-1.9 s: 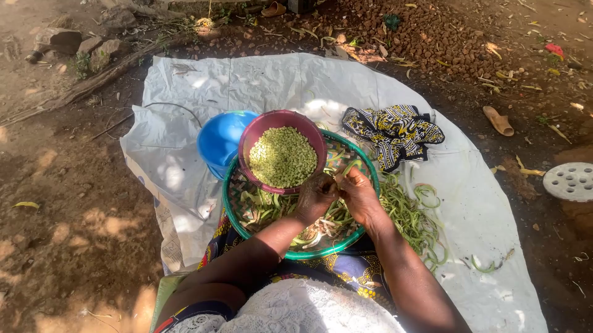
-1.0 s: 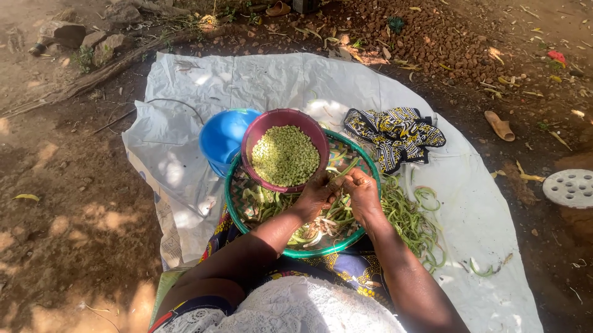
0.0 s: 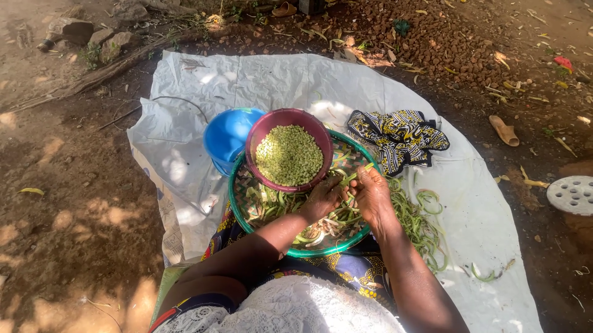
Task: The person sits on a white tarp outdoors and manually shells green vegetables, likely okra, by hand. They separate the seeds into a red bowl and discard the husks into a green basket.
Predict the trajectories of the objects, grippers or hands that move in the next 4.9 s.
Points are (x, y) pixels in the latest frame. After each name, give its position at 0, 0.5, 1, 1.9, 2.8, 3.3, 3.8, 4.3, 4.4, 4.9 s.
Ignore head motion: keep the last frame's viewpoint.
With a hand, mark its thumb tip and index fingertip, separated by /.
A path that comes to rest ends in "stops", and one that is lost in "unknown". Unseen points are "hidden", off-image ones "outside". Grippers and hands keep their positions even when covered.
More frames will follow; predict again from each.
green bean pod: (355, 175) (354, 177) (348, 183) (348, 174) (350, 174) (340, 179) (347, 182) (344, 184) (345, 181) (345, 175)
right hand: (360, 167)/(361, 173) (356, 168)/(362, 178) (346, 173)/(351, 182) (344, 180)/(346, 183) (354, 170)/(348, 176) (344, 182)/(345, 185) (349, 174)/(353, 184) (348, 174)/(350, 184) (348, 172)/(348, 183) (347, 180)/(346, 181)

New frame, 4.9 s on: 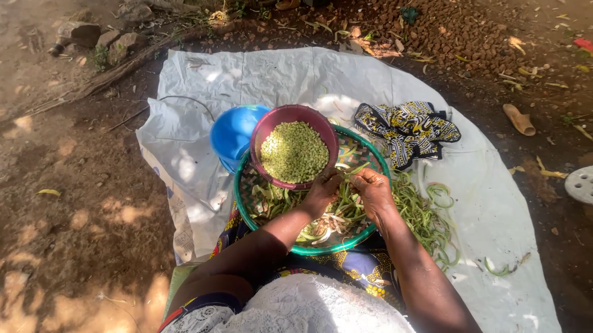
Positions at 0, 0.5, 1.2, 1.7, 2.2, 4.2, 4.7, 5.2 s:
green bean pod: (351, 173) (347, 177) (349, 185) (351, 189) (346, 177) hidden hidden hidden
left hand: (342, 173)/(344, 180) (344, 173)/(347, 175) (344, 177)/(350, 181) (348, 184)/(347, 188) (343, 174)/(345, 182) (327, 175)/(334, 179) (330, 176)/(334, 174) (304, 152)/(298, 144)

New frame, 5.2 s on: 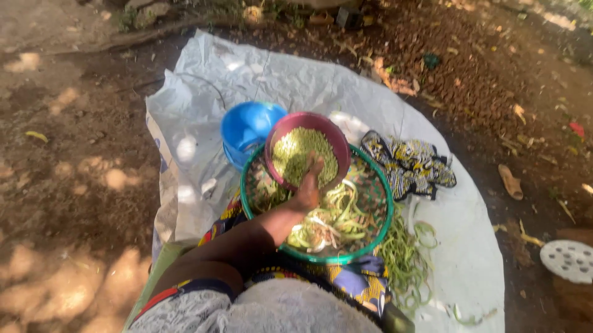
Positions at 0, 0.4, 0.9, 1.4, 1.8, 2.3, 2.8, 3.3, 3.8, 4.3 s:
left hand: (326, 160)/(316, 151) (342, 184)/(348, 182) (345, 198)/(353, 197) (348, 215)/(352, 215) (352, 211)/(357, 211) (354, 209)/(355, 214) (354, 198)/(354, 204) (363, 205)/(355, 212) (353, 203)/(359, 203) (349, 204)/(353, 208)
right hand: outside (352, 216)/(344, 203) (371, 214)/(371, 210) (382, 202)/(381, 194) (363, 201)/(363, 199) (365, 200)/(363, 198) (357, 203)/(356, 207) (356, 204)/(356, 203) (358, 202)/(355, 202) (354, 200)/(352, 202)

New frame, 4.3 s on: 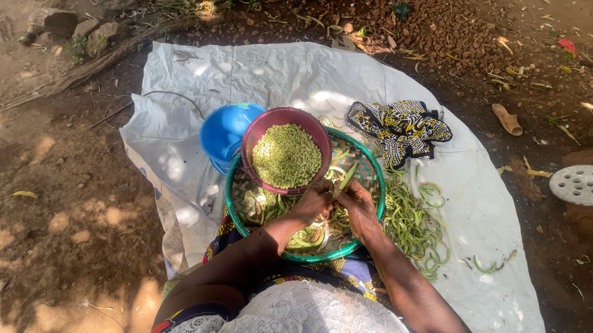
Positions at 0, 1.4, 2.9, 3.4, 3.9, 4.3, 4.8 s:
green bean pod: (345, 181) (347, 179) (345, 180) (340, 185) (342, 186) (360, 178) (352, 172)
left hand: (335, 189)/(340, 193) (345, 192)/(343, 193) (341, 189)/(337, 193) (342, 183)/(337, 194) (341, 192)/(343, 193) (327, 186)/(336, 186) (329, 175)/(330, 180)
right hand: (335, 187)/(335, 190) (341, 184)/(345, 189) (340, 185)/(337, 188) (339, 186)/(339, 185) (343, 181)/(345, 184) (365, 173)/(357, 173) (349, 178)/(361, 168)

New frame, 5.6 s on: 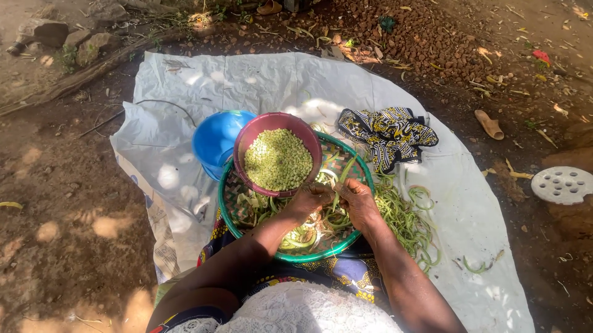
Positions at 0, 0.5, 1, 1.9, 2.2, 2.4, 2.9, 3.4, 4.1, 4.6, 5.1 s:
green bean pod: (341, 181) (338, 185) (336, 178) (341, 180) (336, 180) (335, 181) (341, 181) (405, 163) hidden hidden hidden
left hand: (333, 194)/(337, 194) (332, 194)/(332, 199) (326, 183)/(328, 190) (327, 194)/(330, 195) (327, 191)/(331, 195) (325, 194)/(332, 197) (326, 192)/(331, 194) (313, 177)/(321, 181) (316, 177)/(322, 181) (322, 183)/(326, 185) (334, 199)/(338, 194)
right hand: (338, 182)/(341, 194) (338, 184)/(337, 191) (333, 187)/(331, 189) (333, 186)/(334, 193) (326, 188)/(329, 195) (325, 188)/(328, 196) (337, 184)/(339, 190) (398, 168)/(425, 162) (342, 205)/(343, 207) (341, 201)/(339, 196) (356, 170)/(358, 180)

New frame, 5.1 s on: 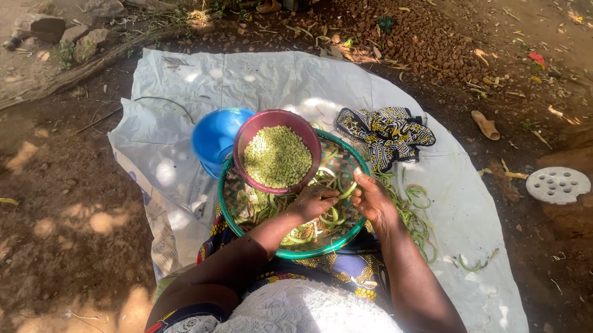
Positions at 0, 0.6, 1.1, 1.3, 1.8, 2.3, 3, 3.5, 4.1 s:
green bean pod: (347, 192) (342, 190) (341, 187) (341, 186) (340, 184) (344, 182) (340, 188) (340, 185) (343, 181)
left hand: (335, 199)/(339, 194) (336, 197)/(340, 198) (335, 195)/(338, 196) (333, 193)/(334, 197) (333, 188)/(331, 193) (334, 183)/(333, 194) (336, 188)/(338, 193) (331, 186)/(334, 197) (331, 184)/(336, 194)
right hand: (358, 170)/(359, 181) (355, 174)/(355, 178) (354, 174)/(349, 179) (350, 175)/(348, 180) (334, 188)/(336, 194) (335, 188)/(333, 188) (351, 176)/(351, 186) (340, 181)/(341, 187) (339, 187)/(336, 189)

